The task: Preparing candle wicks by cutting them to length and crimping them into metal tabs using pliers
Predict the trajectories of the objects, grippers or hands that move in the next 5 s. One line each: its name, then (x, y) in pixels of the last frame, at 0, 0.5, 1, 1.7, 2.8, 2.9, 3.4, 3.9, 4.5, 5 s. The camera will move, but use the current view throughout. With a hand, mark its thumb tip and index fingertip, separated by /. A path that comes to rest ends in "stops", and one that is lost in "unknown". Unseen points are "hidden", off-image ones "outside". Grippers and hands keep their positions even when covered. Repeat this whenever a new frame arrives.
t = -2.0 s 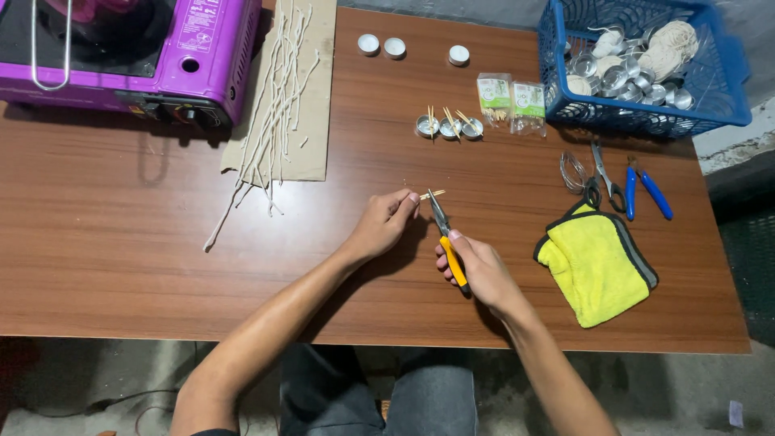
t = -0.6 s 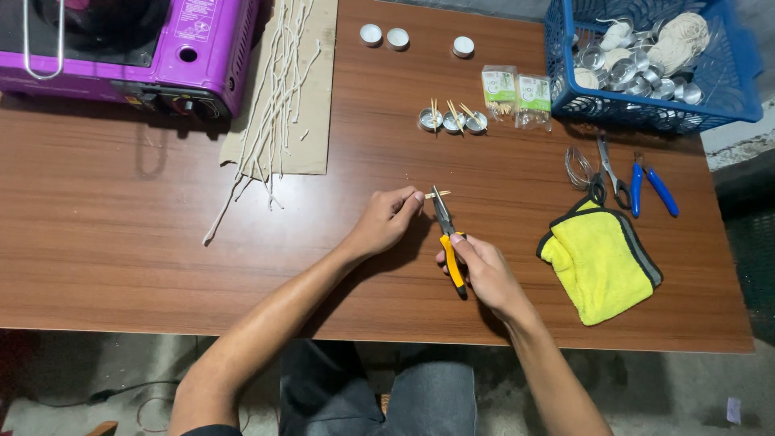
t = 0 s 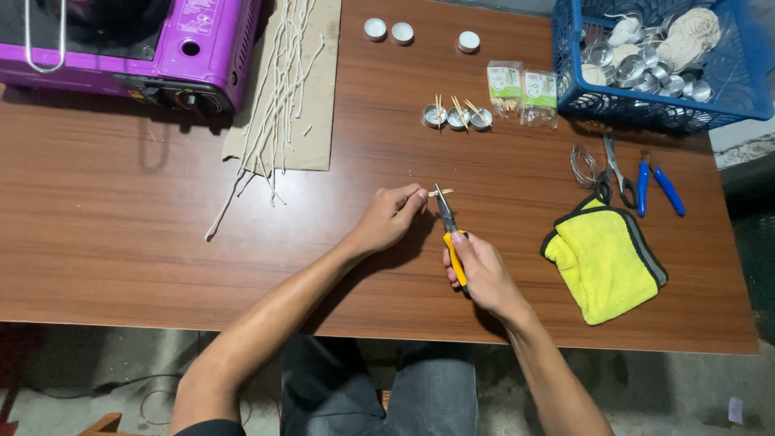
yellow-handled needle-nose pliers: (454, 236) (491, 208) (513, 187) (492, 214) (490, 218) stops
toothpick holder with wick and metal tab: (432, 194) (427, 191) (431, 195) (436, 209) (437, 211) (437, 211) (437, 212) stops
left hand: (424, 194)/(419, 212) (413, 190)/(406, 212) (420, 195)/(414, 215) (425, 205)/(418, 222) (428, 208)/(419, 225) (428, 207)/(418, 226) (429, 208)/(420, 226) (429, 209)/(422, 228) stops
right hand: (453, 231)/(443, 259) (494, 218)/(486, 237) (497, 206)/(517, 208) (482, 230)/(502, 228) (479, 232)/(500, 230) (480, 234)/(500, 230) (480, 233)/(499, 230) (471, 243)/(498, 205) (486, 226)/(493, 200) (490, 224)/(499, 207)

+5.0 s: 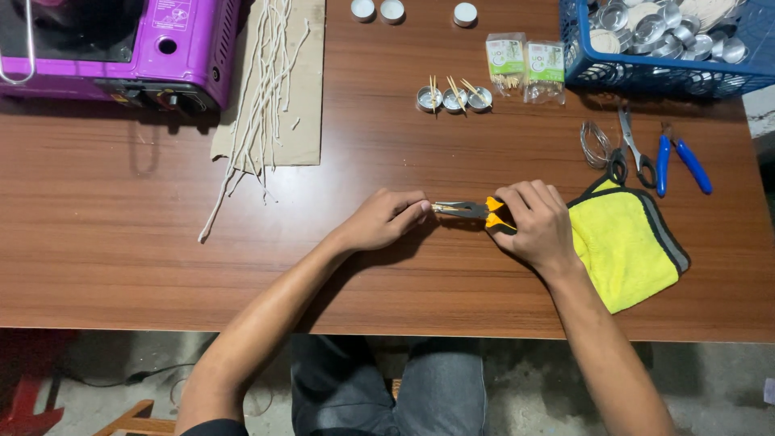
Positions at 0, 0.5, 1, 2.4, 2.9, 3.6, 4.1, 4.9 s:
yellow-handled needle-nose pliers: (493, 212) (494, 211) (494, 212) (494, 209) (495, 205) (496, 206) (511, 194) (467, 246)
toothpick holder with wick and metal tab: (437, 207) (437, 208) (437, 207) (438, 205) (436, 205) (436, 206) (426, 186) (426, 187)
left hand: (428, 204)/(422, 222) (429, 205)/(423, 222) (429, 204)/(423, 222) (428, 202)/(421, 220) (427, 202)/(421, 218) (426, 205)/(419, 222) (411, 188)/(413, 208) (411, 192)/(414, 207)
right hand: (492, 213)/(499, 195) (507, 214)/(502, 195) (508, 218)/(504, 199) (513, 213)/(505, 193) (505, 205)/(512, 205) (509, 204)/(513, 207) (522, 204)/(525, 204) (455, 266)/(451, 274)

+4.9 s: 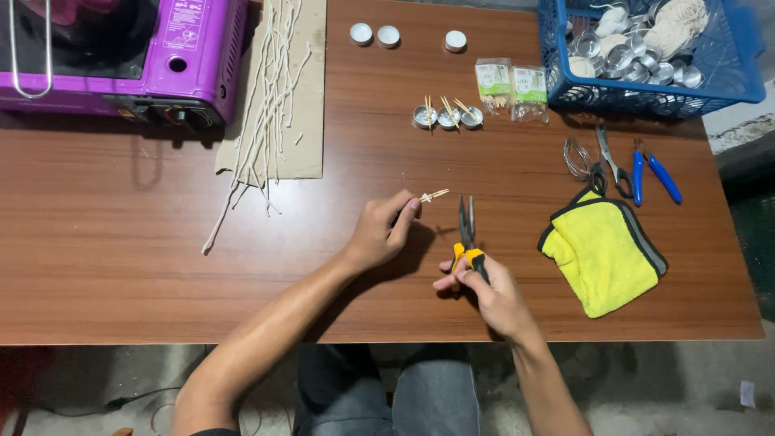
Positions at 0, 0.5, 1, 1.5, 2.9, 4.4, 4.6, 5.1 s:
yellow-handled needle-nose pliers: (467, 253) (453, 252) (452, 249) (451, 249) (448, 239) (444, 237) (446, 240) (464, 231)
right hand: (457, 273)/(453, 280) (449, 265)/(446, 286) (448, 264)/(445, 278) (441, 260)/(442, 281) (431, 268)/(428, 268) (437, 260)/(434, 265) (441, 268)/(419, 259) (460, 256)/(437, 238)

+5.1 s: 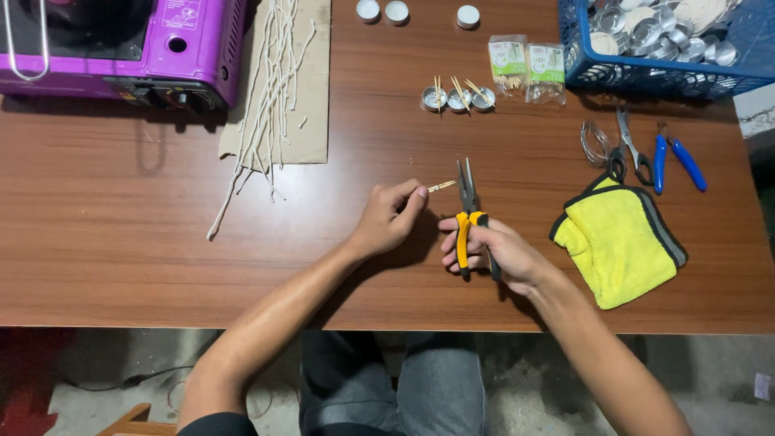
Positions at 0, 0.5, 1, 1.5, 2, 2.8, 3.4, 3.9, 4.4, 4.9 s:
yellow-handled needle-nose pliers: (471, 219) (545, 172) (549, 145) stops
toothpick holder with wick and metal tab: (435, 188) (445, 193) (444, 193) (439, 187) (442, 190) (445, 192) (447, 193) (428, 177) (423, 171) (422, 168)
left hand: (425, 190)/(419, 212) (433, 199)/(429, 211) (433, 198)/(431, 210) (431, 193)/(427, 207) (432, 196)/(428, 209) (436, 195)/(430, 210) (437, 193)/(432, 211) (413, 177)/(419, 201) (410, 172)/(416, 197) (406, 168)/(410, 195)
right hand: (467, 245)/(443, 226) (532, 181)/(549, 170) (528, 142)/(566, 137) (446, 190)/(451, 179) (446, 193)/(448, 187) (450, 197)/(450, 192) (457, 193)/(452, 196) (568, 126)/(562, 120) (641, 57)/(637, 60) (665, 43)/(663, 40)

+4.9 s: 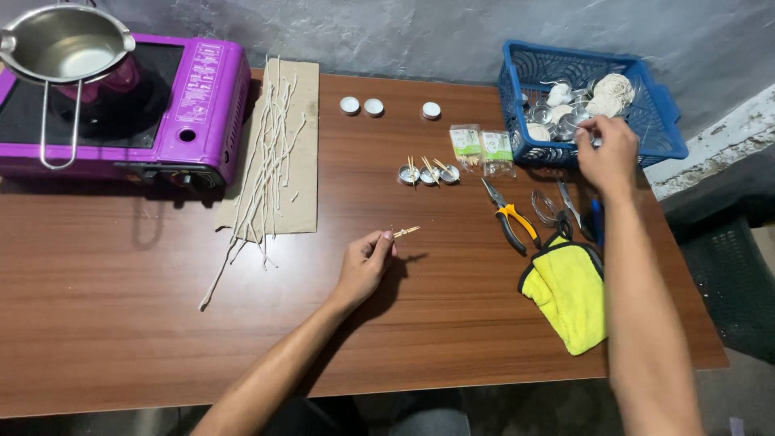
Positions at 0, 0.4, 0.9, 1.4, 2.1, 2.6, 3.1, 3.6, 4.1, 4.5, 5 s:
toothpick holder with wick and metal tab: (402, 233) (401, 229) (419, 242) (432, 221) (431, 222) (430, 223) (427, 217) (388, 179) (386, 168) stops
empty aluminium tealight cup: (592, 133) (442, 213) (430, 226) (430, 226) (430, 226) (429, 226) (426, 220) (386, 181) (385, 173) stops
left hand: (389, 233)/(393, 257) (389, 230)/(396, 250) (406, 241)/(406, 262) (398, 230)/(404, 255) (400, 234)/(405, 257) (390, 228)/(399, 249) (337, 204)/(352, 221) stops
right hand: (582, 131)/(581, 129) (447, 224)/(444, 220) (437, 246)/(433, 235) (450, 228)/(447, 225) (446, 230)/(444, 224) (433, 240)/(444, 218) (421, 230)/(439, 217) (380, 188)/(404, 183) (373, 175)/(402, 171) (382, 185)/(407, 170) (382, 183)/(411, 171)

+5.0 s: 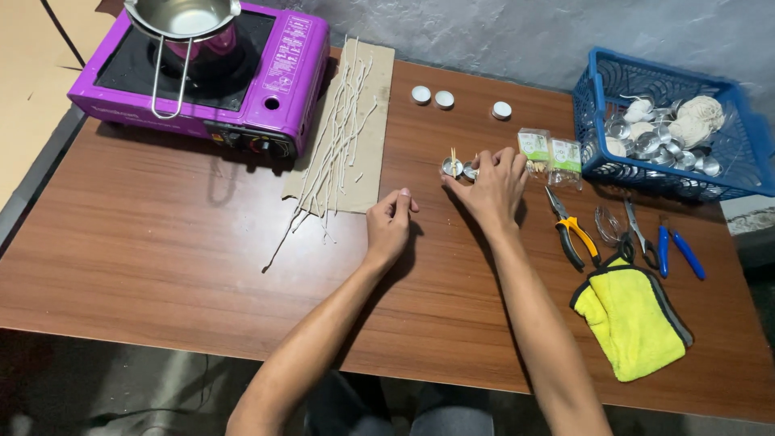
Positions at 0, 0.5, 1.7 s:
left hand: (405, 191)/(416, 212) (407, 192)/(415, 212) (383, 188)/(383, 194)
right hand: (447, 179)/(479, 171) (563, 229)/(553, 210) (567, 234)/(586, 238)

